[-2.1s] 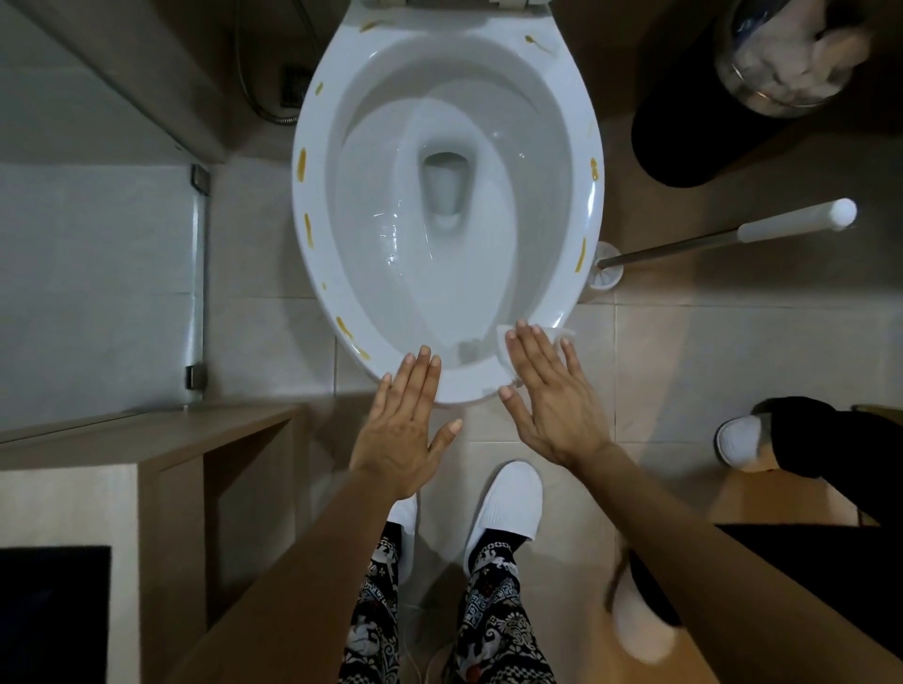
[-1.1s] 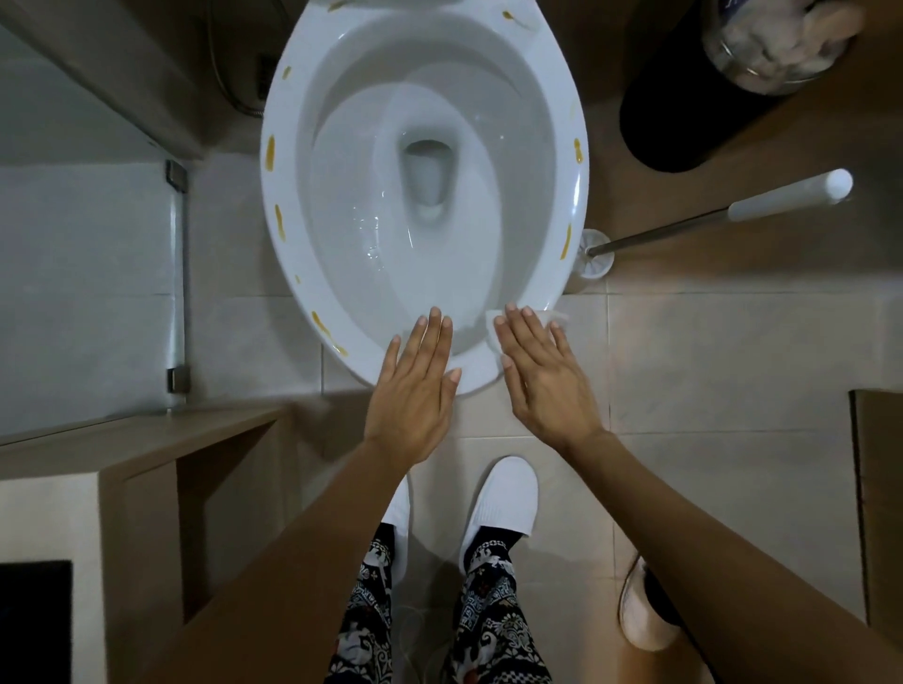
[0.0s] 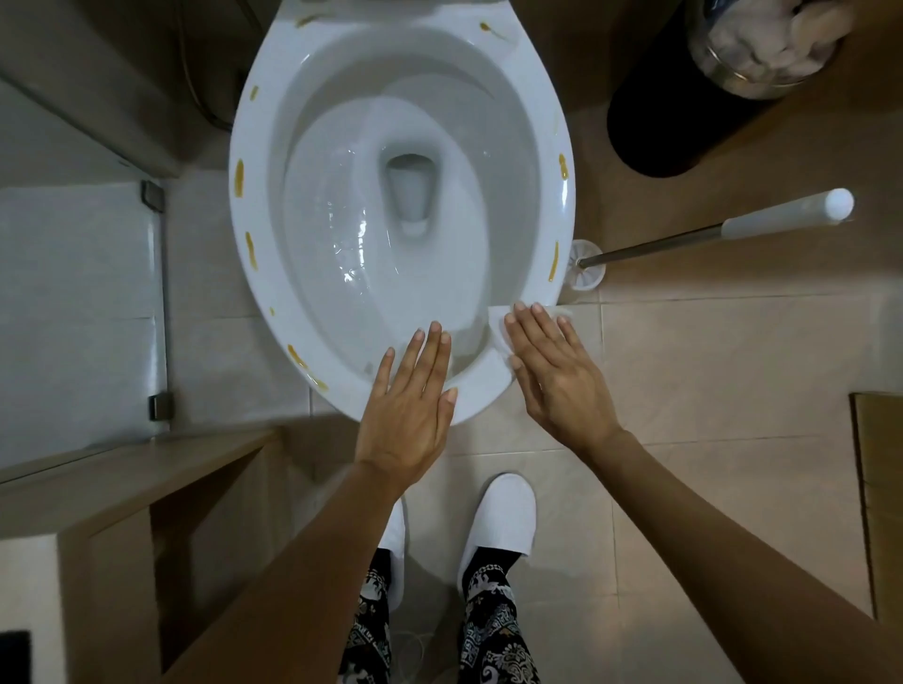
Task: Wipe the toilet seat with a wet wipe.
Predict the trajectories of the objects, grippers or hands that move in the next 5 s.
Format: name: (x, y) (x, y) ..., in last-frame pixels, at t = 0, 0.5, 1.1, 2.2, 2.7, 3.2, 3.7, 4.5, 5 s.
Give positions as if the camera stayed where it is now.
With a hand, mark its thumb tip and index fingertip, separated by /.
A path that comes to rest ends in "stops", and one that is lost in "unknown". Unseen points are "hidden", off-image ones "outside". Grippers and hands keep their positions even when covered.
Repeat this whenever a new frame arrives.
white wet wipe: (526, 329) (548, 278) (558, 240) (556, 222) (564, 203) (558, 156) (555, 137) (541, 110) (532, 82)
left hand: (446, 385)/(436, 336) (493, 353)/(483, 304) (505, 372)/(520, 321) stops
right hand: (515, 355)/(513, 313) (548, 308)/(542, 264) (559, 268)/(549, 228) (556, 253)/(546, 214) (557, 216)/(553, 177) (552, 181)/(549, 143) (546, 160)/(544, 123) (539, 137)/(534, 100) (528, 110)/(525, 71)

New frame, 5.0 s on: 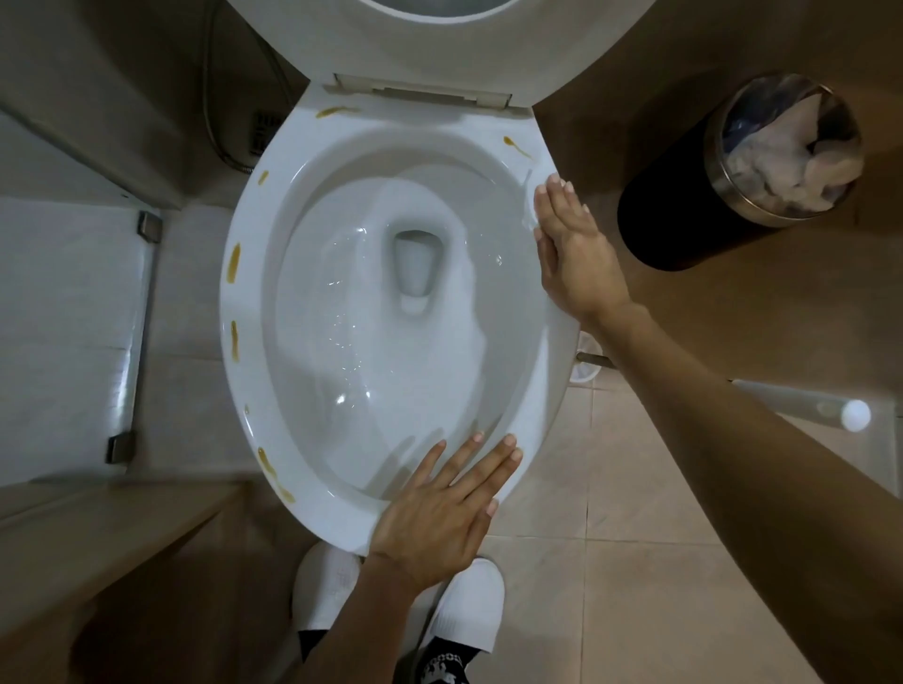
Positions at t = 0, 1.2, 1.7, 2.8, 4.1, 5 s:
white wet wipe: (549, 200) (537, 175) (530, 169) (532, 161) (568, 245) (426, 140)
right hand: (542, 227)/(543, 187) (536, 195)/(531, 154) (532, 192)/(522, 154) (530, 184)/(527, 142) (554, 273)/(547, 230) (438, 151)/(413, 112)

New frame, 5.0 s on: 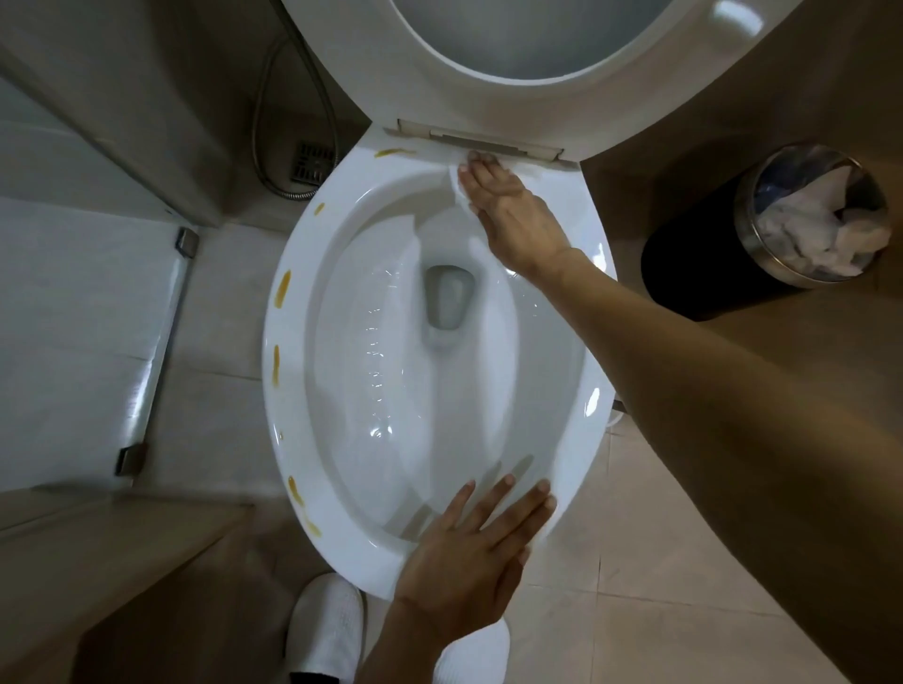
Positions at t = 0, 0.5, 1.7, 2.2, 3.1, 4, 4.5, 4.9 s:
white wet wipe: (477, 185) (529, 207) (502, 203) (507, 209) (594, 286) (584, 259) (594, 330) (591, 385)
left hand: (525, 551)/(545, 494) (524, 548)/(544, 492) (520, 547)/(544, 492) (520, 544)/(543, 488) (520, 542)/(543, 489) (520, 542)/(543, 488) (507, 551)/(522, 496) (426, 572)/(426, 505)
right hand: (488, 196)/(466, 158) (523, 250)/(513, 190) (490, 257)/(478, 193) (501, 262)/(487, 199) (576, 320)/(574, 310) (571, 298)/(558, 281) (574, 361)/(564, 347) (563, 412)/(558, 394)

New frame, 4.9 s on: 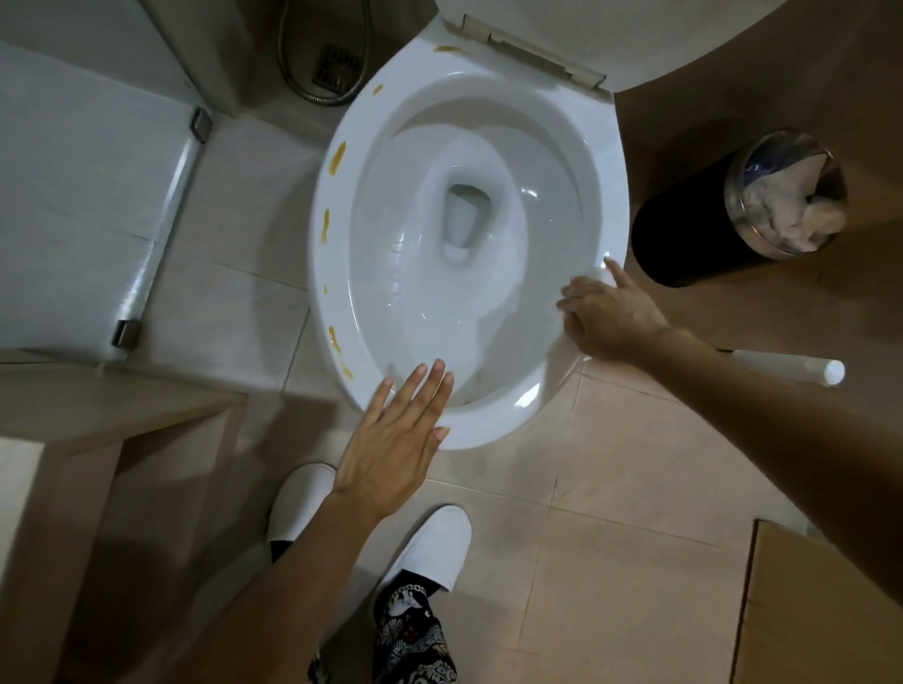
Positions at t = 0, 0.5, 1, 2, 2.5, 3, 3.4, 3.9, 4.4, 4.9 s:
white wet wipe: (594, 293) (587, 305) (565, 343) (474, 415) (444, 414) (451, 413) (445, 408) (414, 412) (377, 382) (349, 340)
left hand: (441, 421)/(443, 371) (439, 422)/(440, 373) (438, 424)/(443, 375) (410, 439)/(410, 388) (411, 436)/(409, 382) (488, 433)/(475, 385) (469, 420)/(446, 378) (430, 412)/(411, 366) (392, 383)/(371, 336) (372, 343)/(351, 290)
right hand: (567, 312)/(561, 303) (565, 323)/(555, 315) (545, 355)/(536, 346) (472, 450)/(465, 404) (454, 438)/(461, 388) (559, 310)/(592, 281) (559, 280)/(606, 254) stops

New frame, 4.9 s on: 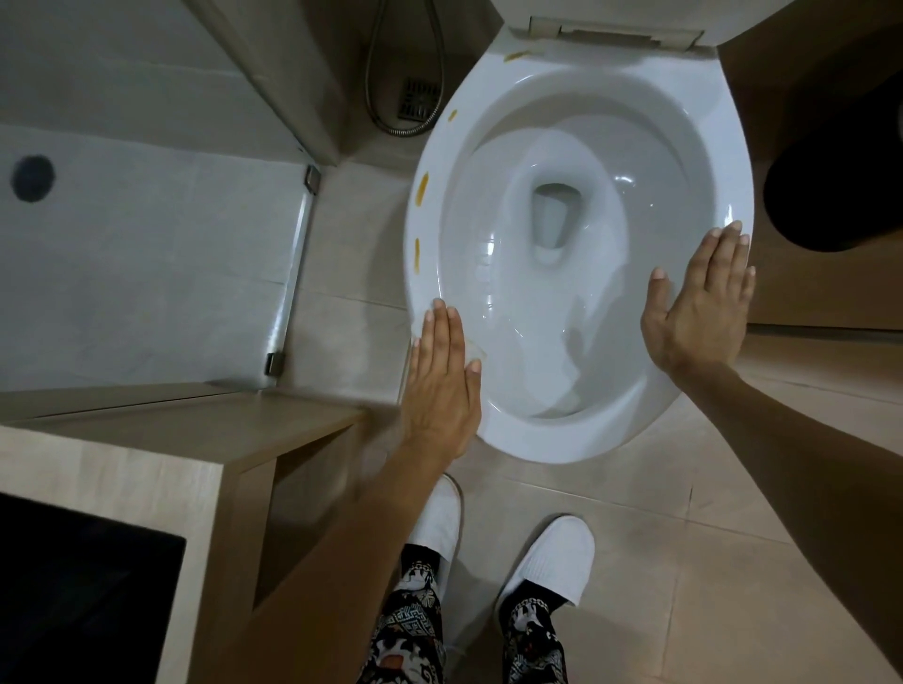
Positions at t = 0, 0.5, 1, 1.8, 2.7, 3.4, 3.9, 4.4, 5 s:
white wet wipe: (447, 360) (432, 313) (428, 312) (436, 240) (438, 191) (439, 203) (465, 130) (458, 154) (445, 177)
left hand: (469, 360)/(445, 311) (455, 321)/(421, 279) (440, 337)/(417, 290) (451, 253)/(418, 216) (456, 205)/(430, 166) (458, 227)/(435, 182) (477, 154)/(463, 104) (474, 178)/(459, 128) (454, 207)/(444, 156)

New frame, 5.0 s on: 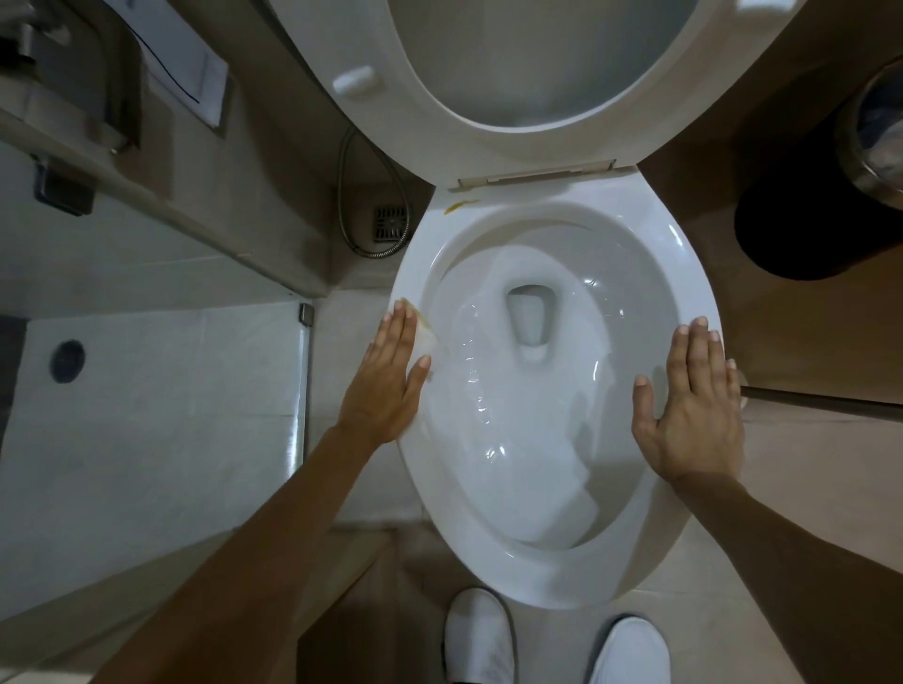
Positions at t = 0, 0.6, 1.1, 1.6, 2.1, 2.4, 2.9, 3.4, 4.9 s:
white wet wipe: (411, 329) (438, 246) (446, 233) (458, 226) (494, 215) (482, 223) (480, 224) (429, 281) (417, 334)
left hand: (424, 356)/(407, 308) (450, 262)/(436, 220) (468, 242)/(428, 211) (476, 245)/(455, 202) (497, 233)/(501, 193) (489, 241)/(490, 201) (500, 255)/(505, 201) (451, 311)/(468, 262) (454, 364)/(446, 322)

